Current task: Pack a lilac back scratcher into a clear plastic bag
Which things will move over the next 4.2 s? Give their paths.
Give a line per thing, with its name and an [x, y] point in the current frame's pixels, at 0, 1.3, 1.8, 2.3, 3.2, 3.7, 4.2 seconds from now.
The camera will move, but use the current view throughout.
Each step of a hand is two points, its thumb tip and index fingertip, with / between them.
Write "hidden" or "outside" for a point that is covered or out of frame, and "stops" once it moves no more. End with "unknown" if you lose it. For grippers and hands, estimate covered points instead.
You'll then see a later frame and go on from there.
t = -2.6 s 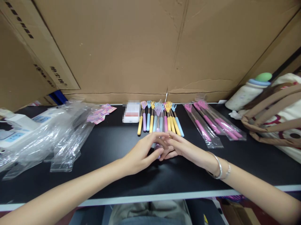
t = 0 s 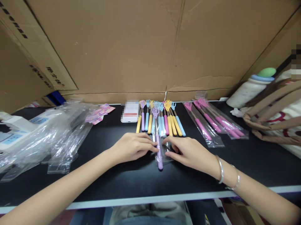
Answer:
lilac back scratcher in clear bag: [158, 138] [158, 138] [157, 138] [156, 139] [158, 140] [161, 139] [170, 133]
left hand: [149, 147]/[158, 151] [149, 145]/[154, 147] [149, 142]/[155, 138] [148, 143]/[156, 139] [151, 145]/[160, 140] [153, 151]/[164, 139] [150, 145]/[161, 144]
right hand: [167, 153]/[164, 146] [167, 149]/[164, 146] [169, 145]/[164, 140] [167, 145]/[163, 142] [167, 139]/[160, 137] [163, 144]/[163, 135] [174, 140]/[174, 129]

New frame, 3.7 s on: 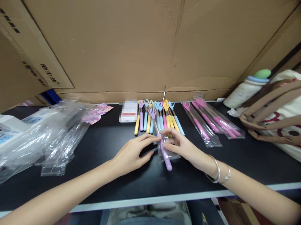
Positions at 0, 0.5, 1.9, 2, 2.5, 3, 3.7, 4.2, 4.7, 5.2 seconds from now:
lilac back scratcher in clear bag: [160, 139] [169, 132] [207, 123] stops
empty clear plastic bag: hidden hidden hidden hidden hidden hidden hidden [49, 129] [105, 93] [172, 128]
left hand: [152, 151]/[163, 139] [149, 145]/[161, 144] [149, 148]/[157, 153] [149, 148]/[157, 153] [152, 150]/[154, 154] [150, 150]/[148, 152] [56, 129]/[59, 122] [62, 133]/[66, 131] [81, 108]/[85, 104] [144, 138]/[150, 137]
right hand: [163, 144]/[162, 135] [173, 140]/[173, 129] [216, 123]/[212, 121] [215, 122]/[212, 121] [166, 142]/[165, 146] [161, 153]/[158, 158] [160, 153]/[156, 158] [161, 152]/[158, 158] [163, 149]/[157, 152] [169, 127]/[165, 125]

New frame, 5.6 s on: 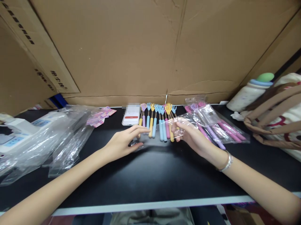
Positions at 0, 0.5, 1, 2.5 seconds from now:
empty clear plastic bag: [170, 130] [173, 128] [165, 133] [165, 123]
left hand: [141, 142]/[149, 132] [142, 143]/[147, 133] [145, 140]/[147, 132] [149, 145]/[151, 140]
right hand: [176, 122]/[174, 126] [180, 118]/[180, 123] [185, 115]/[180, 117] [179, 101]/[181, 103]

